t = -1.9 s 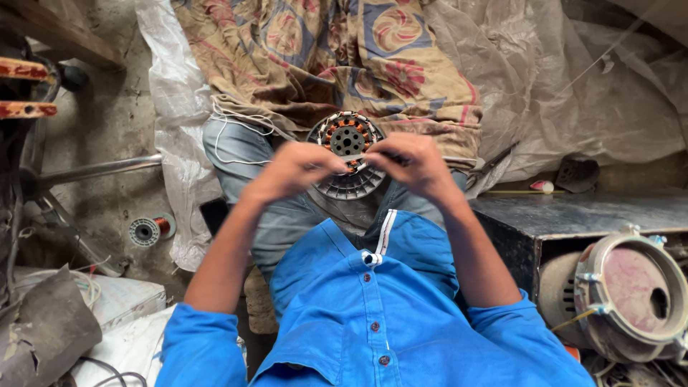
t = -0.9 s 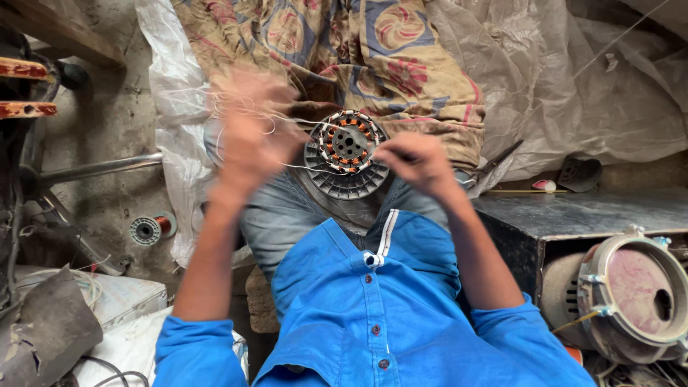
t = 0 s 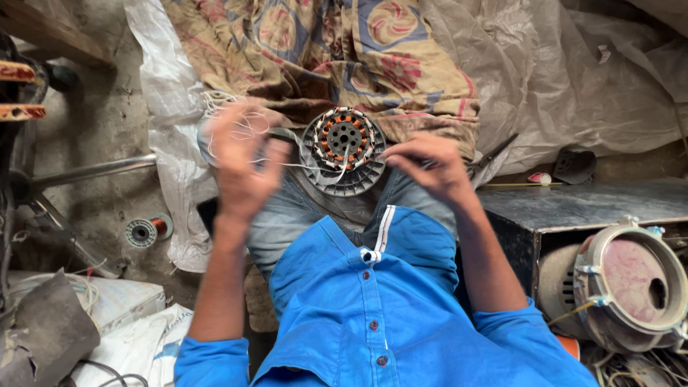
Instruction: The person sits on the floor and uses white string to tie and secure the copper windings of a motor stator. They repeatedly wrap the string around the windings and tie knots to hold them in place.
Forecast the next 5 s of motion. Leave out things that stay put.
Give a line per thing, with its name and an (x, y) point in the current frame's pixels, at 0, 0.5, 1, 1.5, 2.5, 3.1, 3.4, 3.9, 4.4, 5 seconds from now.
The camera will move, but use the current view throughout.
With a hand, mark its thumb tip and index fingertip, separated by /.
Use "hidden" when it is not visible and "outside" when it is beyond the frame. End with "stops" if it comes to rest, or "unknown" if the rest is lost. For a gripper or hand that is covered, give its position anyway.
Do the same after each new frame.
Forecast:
left hand: (284, 148)/(273, 115) (311, 188)/(318, 176) (352, 185)/(362, 187) (339, 188)/(354, 190) (345, 189)/(342, 180) (335, 176)/(338, 174) (363, 222)/(354, 217) (355, 177)/(347, 166) (350, 169)/(349, 164) (350, 171)/(354, 158)
right hand: (392, 162)/(389, 153) (421, 138)/(420, 133) (388, 166)/(389, 161) (471, 118)/(476, 117) (365, 188)/(358, 177) (362, 207)/(357, 204) (363, 203)/(359, 199) (378, 164)/(378, 159) (376, 165)/(375, 159) (373, 167)/(374, 161)

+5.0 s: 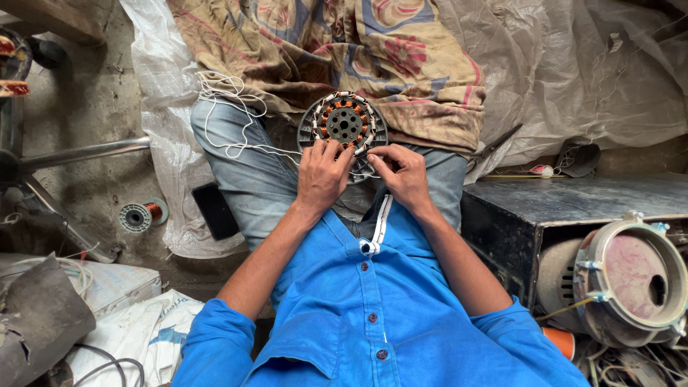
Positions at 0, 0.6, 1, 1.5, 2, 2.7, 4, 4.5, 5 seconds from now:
left hand: (347, 161)/(351, 148) (351, 156)/(347, 149) (340, 154)/(337, 144) (345, 171)/(343, 163) (330, 153)/(329, 152) (335, 164)/(331, 161) (341, 166)/(346, 160) (346, 175)/(343, 166) (348, 206)/(349, 194)
right hand: (371, 157)/(371, 151) (372, 157)/(372, 152) (367, 157)/(366, 150) (355, 162)/(355, 156) (349, 149)/(347, 143) (352, 137)/(353, 131) (346, 136)/(349, 127) (317, 235)/(312, 207) (345, 219)/(322, 202)

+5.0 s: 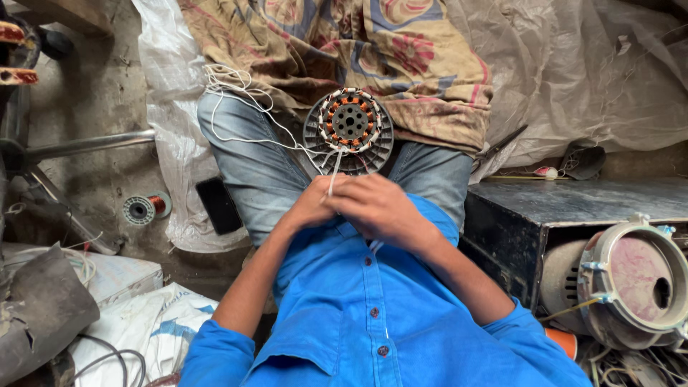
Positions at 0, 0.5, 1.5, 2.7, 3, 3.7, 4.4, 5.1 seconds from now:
white string: (249, 113) (249, 113) (254, 116) (250, 118) (394, 150) (423, 135) (413, 172) (408, 221)
left hand: (353, 205)/(355, 193) (331, 172)/(341, 167) (336, 130)/(346, 137) (336, 138)/(331, 141) (335, 149)/(326, 147) (334, 135)/(338, 137) (332, 138)/(336, 140) (336, 139)/(339, 143)
right hand: (352, 217)/(329, 199) (362, 195)/(350, 181) (436, 133)/(455, 109) (364, 174)/(369, 167) (504, 154)/(493, 147) (366, 170)/(375, 156) (494, 143)/(518, 134) (452, 283)/(445, 267)

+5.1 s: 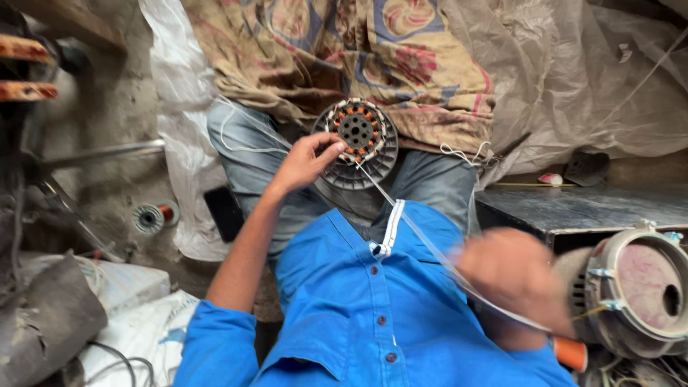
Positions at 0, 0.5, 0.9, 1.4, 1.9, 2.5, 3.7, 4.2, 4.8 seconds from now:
white string: (414, 226) (436, 204) (401, 194) (433, 202) (420, 192) (422, 164) (421, 168) (430, 157) (399, 211)
left hand: (343, 145)/(345, 150) (345, 148)/(349, 152) (341, 141)/(346, 143) (349, 142)/(353, 134) (354, 143)/(358, 138) (345, 145)/(352, 143) (342, 148)/(352, 146) stops
right hand: (457, 288)/(451, 272) (354, 180)/(360, 177) (414, 194)/(419, 190) (353, 181)/(361, 177) (441, 181)/(467, 176) (358, 178)/(366, 173) (358, 171)/(366, 171) (378, 169)/(385, 154) (380, 312)/(384, 301)

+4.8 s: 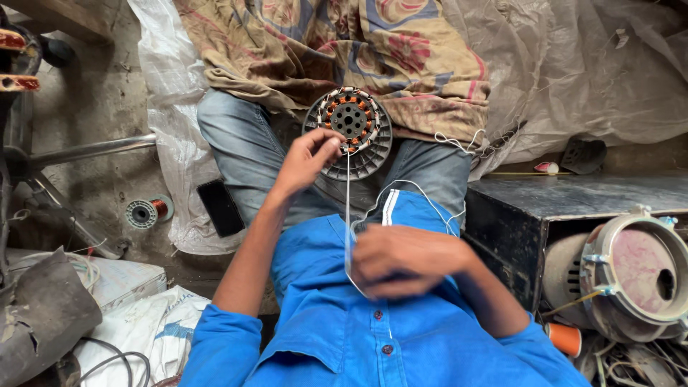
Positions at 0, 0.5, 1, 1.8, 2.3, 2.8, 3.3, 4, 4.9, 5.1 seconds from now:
white string: (392, 199) (424, 207) (412, 210) stops
left hand: (336, 140)/(344, 138) (342, 148)/(350, 146) (333, 148)/(342, 146) (333, 148)/(343, 144) (343, 136)/(351, 134) (350, 119)/(361, 116) (338, 104)/(339, 84) (333, 161)/(345, 144) (330, 168)/(341, 147) (331, 168)/(338, 153)
right hand: (376, 299)/(379, 288) (439, 198)/(442, 179) (364, 156)/(359, 146) (360, 149)/(364, 142) (356, 155)/(356, 148) (353, 165)/(357, 151) (353, 150)/(355, 145) (353, 149)/(356, 145) (349, 144)/(351, 138) (349, 139)/(349, 131)

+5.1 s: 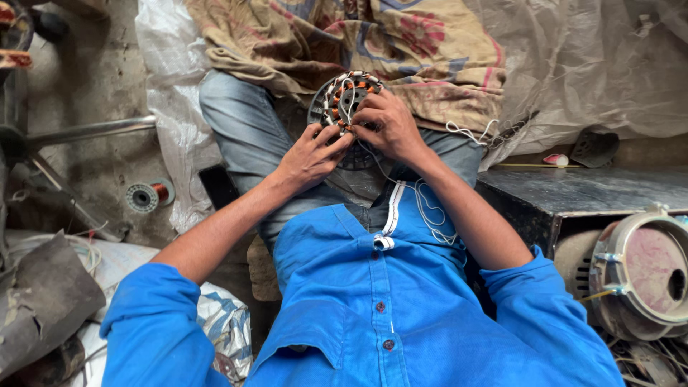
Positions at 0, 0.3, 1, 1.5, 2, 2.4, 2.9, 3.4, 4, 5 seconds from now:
white string: (424, 204) (424, 204) (383, 170) (356, 211) (376, 237) (376, 236) (379, 235) (397, 235) stops
left hand: (336, 159)/(344, 144) (337, 159)/(346, 144) (338, 159)/(348, 142) (337, 160)/(350, 141) (339, 158)/(352, 137) (340, 153)/(356, 137) (334, 151)/(351, 130) (251, 227)/(240, 215) (270, 233)/(257, 220) (251, 222)/(252, 223)
right hand: (355, 130)/(356, 122) (354, 129)/(355, 122) (363, 158)/(379, 150) (365, 242)/(365, 241) (356, 152)/(366, 146) (358, 162)/(364, 160) (355, 157)/(364, 154) (469, 223)/(479, 201) (474, 240)/(461, 235) (469, 218)/(463, 210)

